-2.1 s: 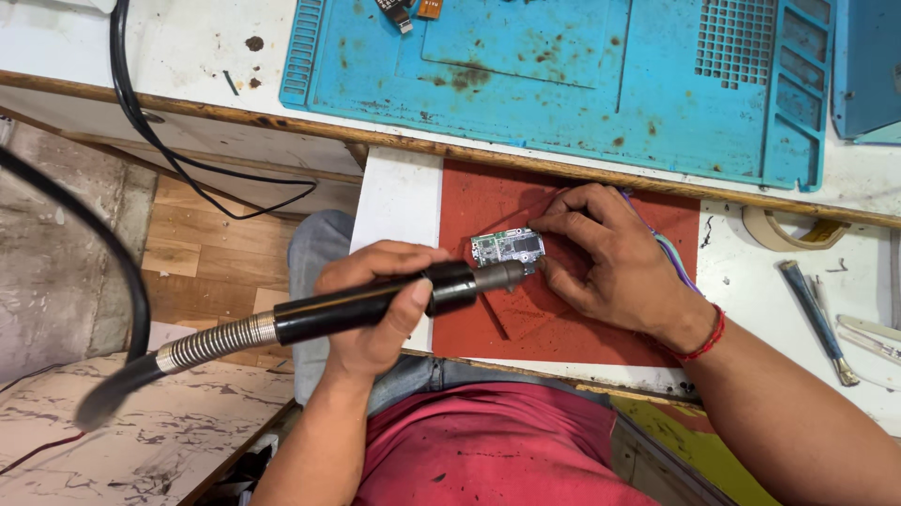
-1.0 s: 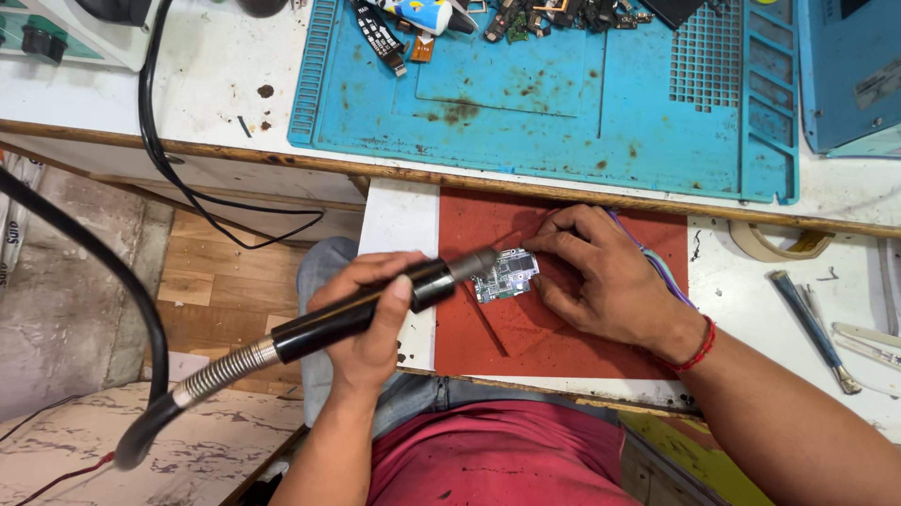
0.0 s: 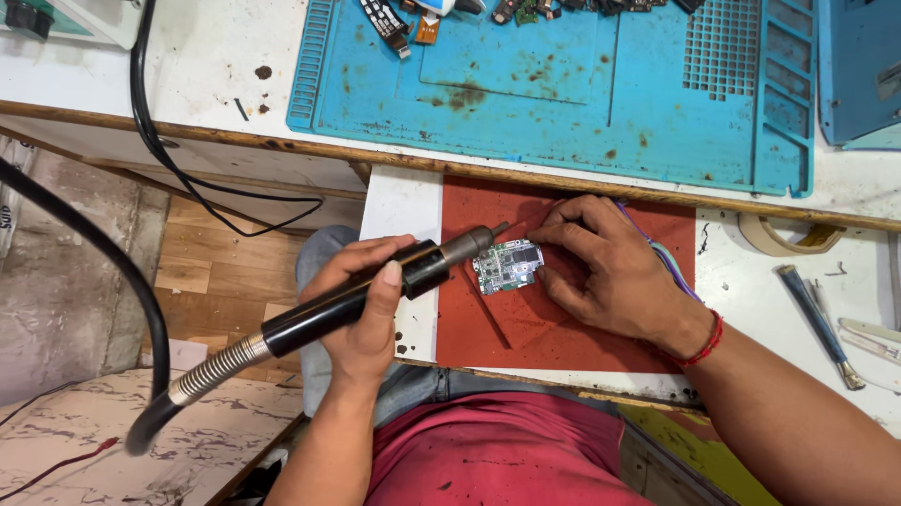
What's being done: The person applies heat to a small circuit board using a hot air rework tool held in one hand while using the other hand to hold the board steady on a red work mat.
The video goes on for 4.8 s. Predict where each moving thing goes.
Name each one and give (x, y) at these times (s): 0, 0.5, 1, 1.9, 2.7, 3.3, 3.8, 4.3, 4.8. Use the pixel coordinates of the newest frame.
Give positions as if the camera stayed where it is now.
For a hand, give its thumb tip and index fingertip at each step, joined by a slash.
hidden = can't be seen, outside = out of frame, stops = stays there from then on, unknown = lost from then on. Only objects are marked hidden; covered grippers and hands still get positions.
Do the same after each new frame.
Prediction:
black hot air rework handpiece: (353, 298) (358, 299) (361, 294) (377, 310) (355, 297) (379, 311) stops
left hand: (405, 275)/(404, 259) (406, 281)/(403, 263) (410, 274)/(403, 254) (419, 285)/(414, 270) (399, 279)/(398, 263) (419, 289)/(417, 273) (412, 290)/(408, 274) (413, 287)/(412, 272) (417, 288)/(415, 269)

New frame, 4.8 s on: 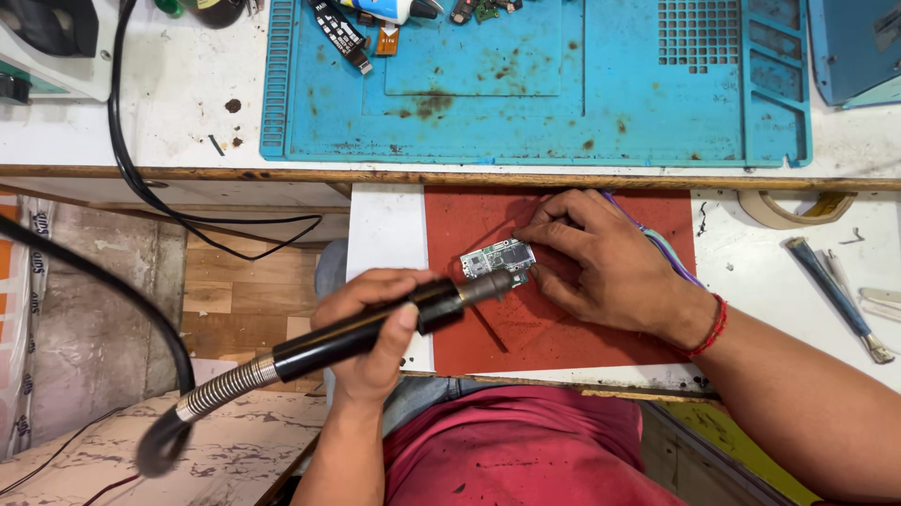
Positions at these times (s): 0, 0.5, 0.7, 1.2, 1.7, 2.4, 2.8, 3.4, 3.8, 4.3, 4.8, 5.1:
black hot air rework handpiece: (366, 329) (364, 326) (365, 332) (366, 329) (361, 325) (355, 328) (358, 339) (340, 318) (365, 328) (360, 326) (359, 328) (341, 319)
left hand: (404, 304)/(402, 283) (399, 295)/(399, 280) (400, 301)/(401, 285) (401, 299)/(403, 281) (400, 297)/(399, 280) (392, 294)/(396, 278) (391, 307)/(394, 287) (387, 290)/(387, 273) (402, 295)/(407, 280) (397, 294)/(404, 276) (396, 294)/(402, 281) (382, 284)/(386, 267)

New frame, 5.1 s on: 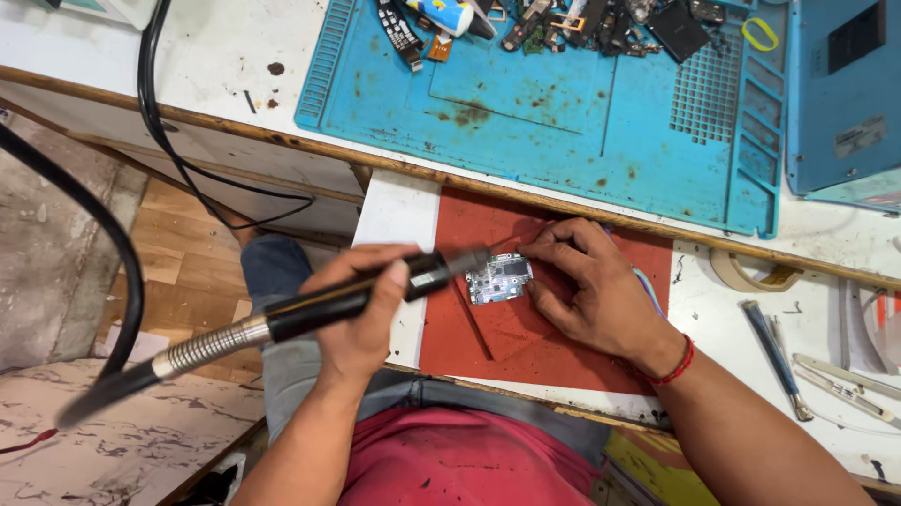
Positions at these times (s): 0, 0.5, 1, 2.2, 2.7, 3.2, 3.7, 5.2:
black hot air rework handpiece: (358, 297) (361, 298) (364, 304) (371, 313) (381, 307) (364, 298) (360, 298) (345, 295)
left hand: (405, 270)/(409, 256) (403, 271)/(405, 261) (411, 277)/(411, 264) (418, 285)/(419, 273) (420, 281)/(420, 265) (413, 277)/(411, 260) (413, 278)/(408, 261) (391, 268)/(393, 256)

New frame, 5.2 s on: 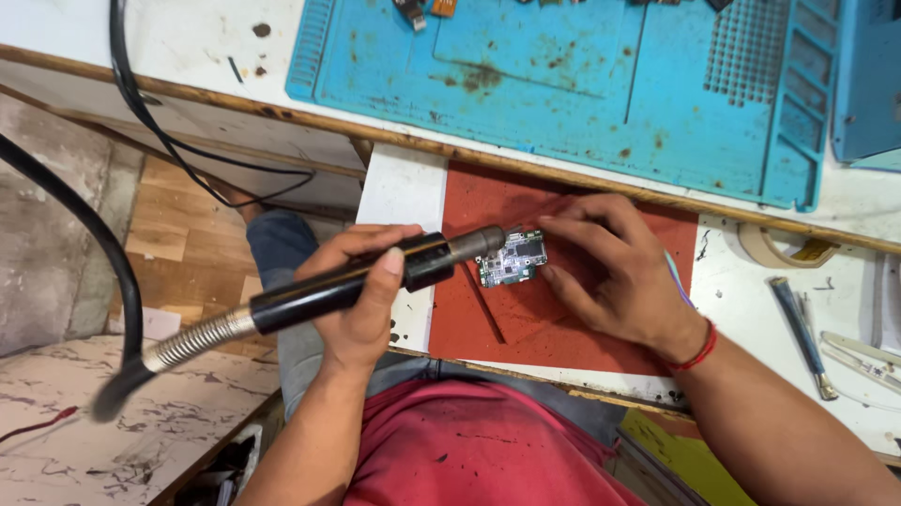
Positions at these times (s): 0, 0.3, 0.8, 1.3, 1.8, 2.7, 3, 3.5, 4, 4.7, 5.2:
black hot air rework handpiece: (353, 284) (432, 327) (364, 274) (402, 270) (394, 273) (393, 278) (391, 278) (384, 267) (387, 266) (397, 269) (400, 273)
left hand: (402, 254)/(403, 239) (503, 298)/(492, 272) (445, 241)/(458, 236) (469, 245)/(473, 238) (459, 235)/(468, 230) (462, 249)/(461, 240) (458, 245)/(455, 237) (464, 236)/(458, 226) (470, 242)/(463, 230) stops
right hand: (546, 270)/(548, 219) (506, 324)/(529, 254) (558, 271)/(576, 193) (568, 269)/(554, 225) (566, 266)/(554, 222) (564, 260)/(552, 219) (563, 264)/(553, 222) (559, 260)/(552, 217) stops

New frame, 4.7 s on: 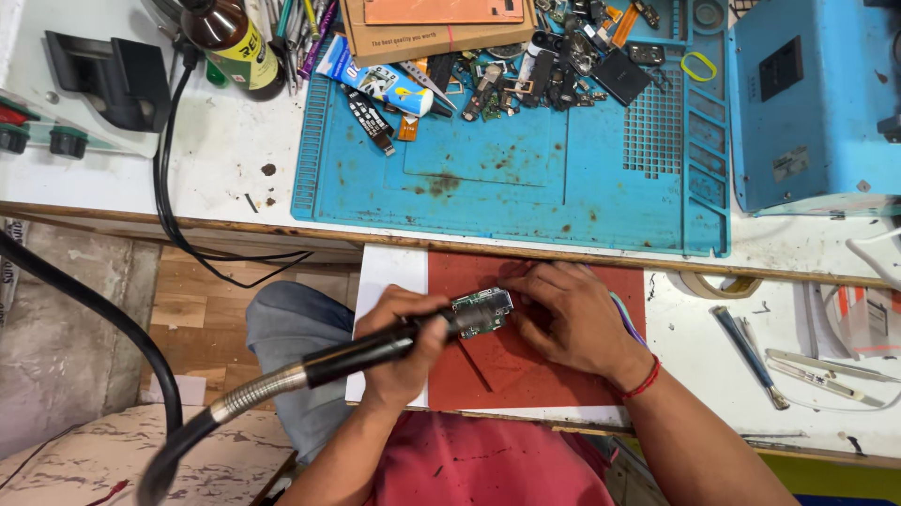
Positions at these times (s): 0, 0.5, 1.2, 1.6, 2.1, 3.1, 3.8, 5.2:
black hot air rework handpiece: (376, 347) (379, 351) (365, 353) (366, 351) (367, 350) (379, 354) (369, 371) (369, 358)
left hand: (440, 320)/(430, 307) (437, 318)/(431, 306) (423, 317)/(421, 309) (427, 320)/(423, 309) (428, 320)/(425, 310) (441, 325)/(432, 309) (432, 346)/(426, 328) (440, 336)/(423, 312)

